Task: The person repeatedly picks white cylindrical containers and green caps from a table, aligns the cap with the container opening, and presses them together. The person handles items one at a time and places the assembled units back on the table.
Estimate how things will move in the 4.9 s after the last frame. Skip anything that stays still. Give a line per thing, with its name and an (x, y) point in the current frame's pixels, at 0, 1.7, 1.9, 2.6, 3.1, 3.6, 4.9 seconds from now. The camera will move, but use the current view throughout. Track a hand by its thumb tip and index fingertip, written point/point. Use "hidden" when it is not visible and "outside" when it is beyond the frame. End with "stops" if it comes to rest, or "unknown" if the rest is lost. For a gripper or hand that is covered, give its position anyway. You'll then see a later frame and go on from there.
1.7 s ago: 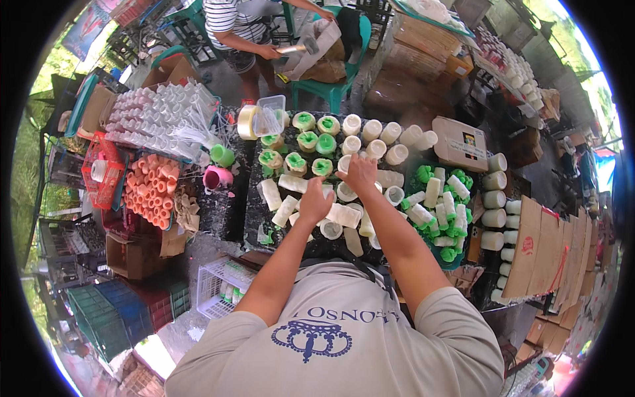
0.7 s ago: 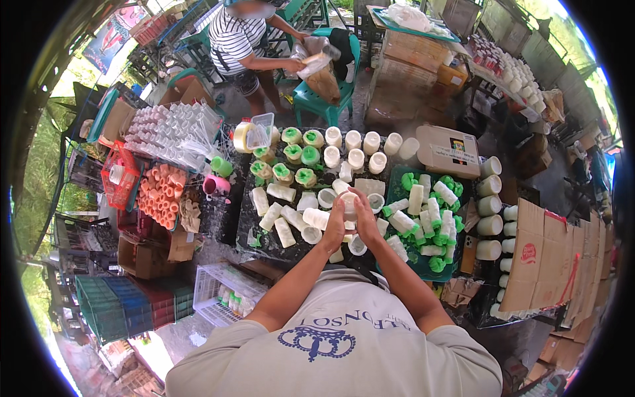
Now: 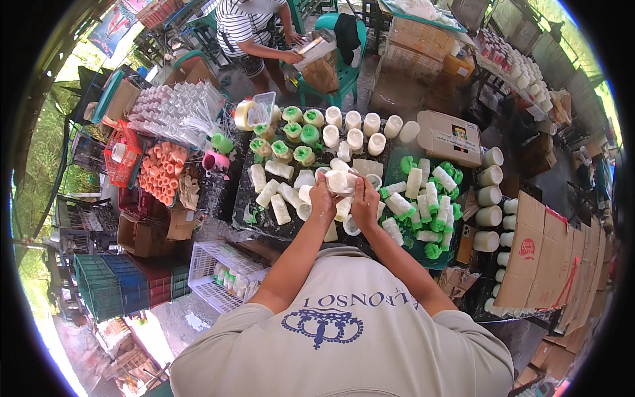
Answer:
white cylindrical mold: (340, 183) (357, 193) (357, 187) (348, 183) (352, 179) (352, 183) (358, 188)
white molded candle: hidden (360, 203) (354, 195) (346, 189) (354, 185) (350, 192) (348, 212)
left hand: (318, 173)/(332, 174) (350, 190)/(354, 181) (341, 179)/(355, 175) (333, 181)/(344, 174) (338, 177)/(344, 166) (331, 177)/(345, 173) (346, 180)/(358, 182)
right hand: (359, 179)/(353, 176) (364, 172)/(358, 177) (368, 167)/(360, 169) (362, 179)/(357, 181) (366, 174)/(353, 171) stops

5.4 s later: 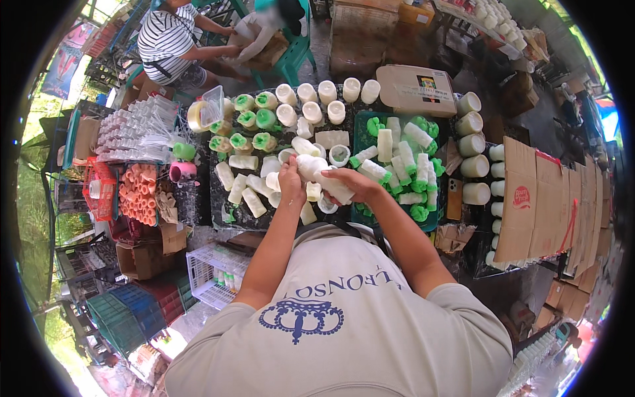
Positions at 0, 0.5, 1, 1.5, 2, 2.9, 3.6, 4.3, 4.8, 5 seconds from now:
white cylindrical mold: (311, 168) (327, 171) (332, 176) (318, 179) (314, 177) (281, 138) stops
white cylindrical mold: (312, 112) (312, 112) (312, 112) (312, 112) (312, 112) (312, 112) (314, 113) (306, 160) stops
white molded candle: (337, 188) (385, 198) (372, 203) (387, 198) stops
left hand: (292, 155)/(297, 153) (316, 155)/(323, 156) (332, 169)/(334, 159) (315, 173)/(319, 164) (306, 173)/(303, 172) (286, 180)/(278, 173) (273, 185)/(272, 182) (284, 152)/(315, 145) (289, 155)/(312, 148) (290, 157)/(311, 153)
right hand: (327, 171)/(321, 184) (377, 203)/(387, 187) (366, 180)/(368, 180) (330, 174)/(318, 171) (311, 190)/(322, 190) (286, 136)/(284, 128) (318, 117)/(311, 105) (312, 172)/(300, 142) (307, 155)/(305, 143) (314, 153)/(303, 146)

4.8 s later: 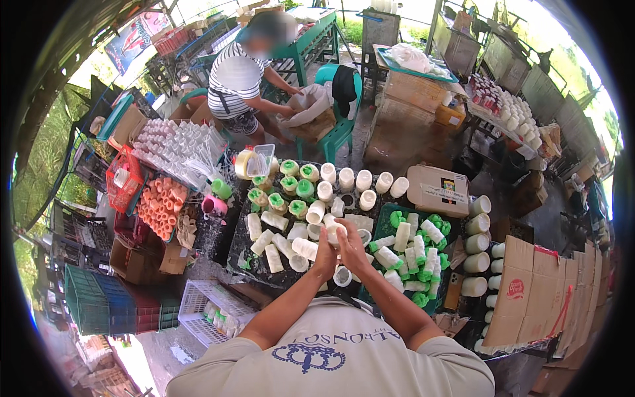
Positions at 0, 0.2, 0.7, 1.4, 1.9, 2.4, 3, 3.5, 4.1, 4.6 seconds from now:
white cylindrical mold: (336, 234) (336, 236) (344, 242) (335, 245) (366, 270) (372, 280) (378, 325) (368, 322) (346, 255) (324, 249)
white molded candle: hidden hidden hidden hidden (365, 263) (371, 272) (374, 314) (351, 319) (345, 267) (324, 256)
left hand: (322, 227)/(342, 226) (323, 229)/(339, 230) (332, 235)/(344, 233) (324, 230)/(340, 230) (362, 246)/(367, 256) (375, 261)/(382, 271) (371, 327)/(385, 327) (380, 305)/(377, 319) (337, 241)/(343, 245) (313, 244)/(320, 239)
right hand: (339, 231)/(338, 220) (344, 231)/(336, 222) (354, 232)/(342, 228) (348, 239)/(344, 228) (380, 269)/(369, 264) (386, 287)/(379, 283) (388, 337)/(386, 331) (387, 335)/(382, 329) (361, 250)/(352, 247) (346, 240)/(331, 237)

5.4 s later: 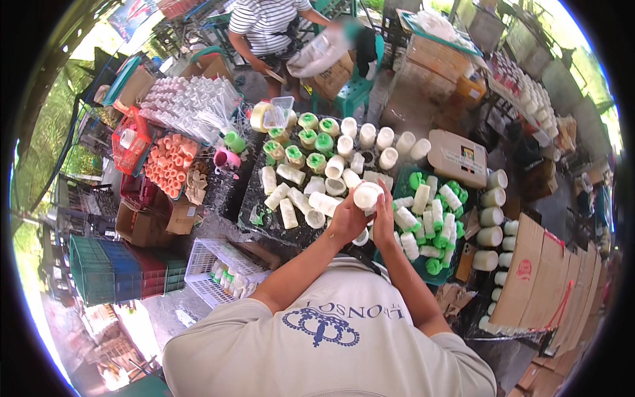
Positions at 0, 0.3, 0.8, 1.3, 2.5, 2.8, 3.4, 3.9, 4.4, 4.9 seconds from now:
white cylindrical mold: (368, 196) (367, 193) (369, 191) (368, 183) (373, 188) (369, 197) (368, 204) (358, 195) (367, 198) (383, 203)
white molded candle: (364, 198) (363, 204) (367, 203) (364, 196) (366, 194) (366, 206) (366, 216) (367, 208) (403, 244) (425, 235)
left hand: (350, 188)/(368, 183) (351, 187)/(364, 181) (359, 183)/(377, 180) (353, 185)/(372, 180) (354, 181)/(365, 179) (351, 188)/(364, 188) (354, 195)/(370, 196) (345, 184)/(360, 187) (353, 181)/(362, 187) (377, 194)/(385, 195)
right hand: (382, 195)/(378, 182) (386, 193)/(379, 185) (386, 175)/(372, 177) (382, 185)/(374, 177) (389, 184)/(379, 184) (390, 193)/(379, 192) (386, 198)/(374, 198) (383, 189)/(363, 194) (393, 240)/(389, 242) (416, 238)/(432, 230)

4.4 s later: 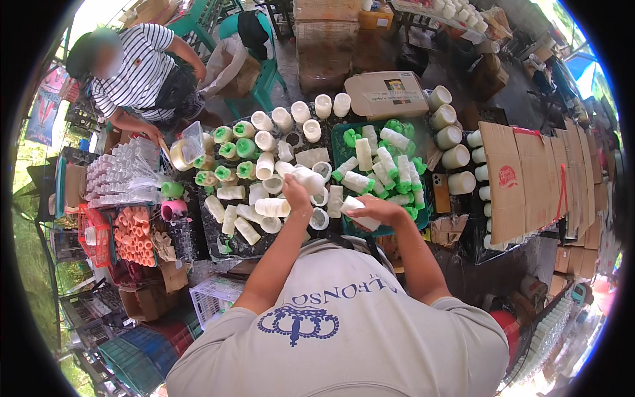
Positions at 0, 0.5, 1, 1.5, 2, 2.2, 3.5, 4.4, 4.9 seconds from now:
white cylindrical mold: (309, 181) (324, 181) (325, 187) (308, 196) (313, 198) (305, 204) (295, 140) (287, 145) (287, 145)
white cylindrical mold: (312, 131) (312, 131) (312, 131) (312, 131) (312, 131) (312, 131) (312, 131) (297, 163) (285, 187)
white molded candle: (360, 213) (384, 188) (384, 195) stops
left hand: (286, 173)/(299, 172) (311, 175)/(322, 171) (314, 184)/(323, 178) (303, 197)/(297, 197) (313, 206)/(309, 197) (303, 202)/(301, 198) (293, 208)/(286, 198) (277, 181)/(285, 176) (271, 181)/(281, 174)
right hand: (348, 214)/(349, 215) (377, 194)/(390, 179) (331, 184)/(322, 189) (313, 206)/(314, 198) (320, 200)/(320, 188) (311, 207)/(311, 197) (300, 145)/(296, 141) (301, 173)/(297, 149) (285, 179)/(283, 170)

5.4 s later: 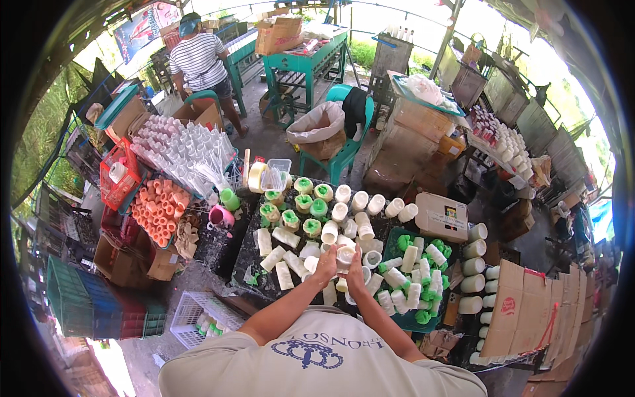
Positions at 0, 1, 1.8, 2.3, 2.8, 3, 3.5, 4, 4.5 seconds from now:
white cylindrical mold: (344, 257) (346, 262) (346, 247) (344, 251) (341, 248) (337, 250) (332, 256) (326, 255) (341, 258)
white molded candle: hidden hidden hidden (341, 250) (340, 244) (337, 252) (329, 258) (321, 257) (332, 273)
left hand: (333, 244)/(346, 247) (333, 245)/(344, 251) (331, 242)/(338, 244) (332, 241)/(347, 246) (327, 239)/(341, 235) (320, 238)/(335, 238) (315, 245)/(328, 245) (311, 245)/(323, 245) (328, 242)/(342, 247)
right hand: (358, 252)/(356, 244) (363, 261)/(353, 260) (351, 247)/(349, 240) (359, 244)/(354, 234) (355, 246)/(354, 230) (354, 246)/(348, 233) (347, 254)/(340, 247) (345, 252)/(338, 250) (362, 249)/(352, 250)

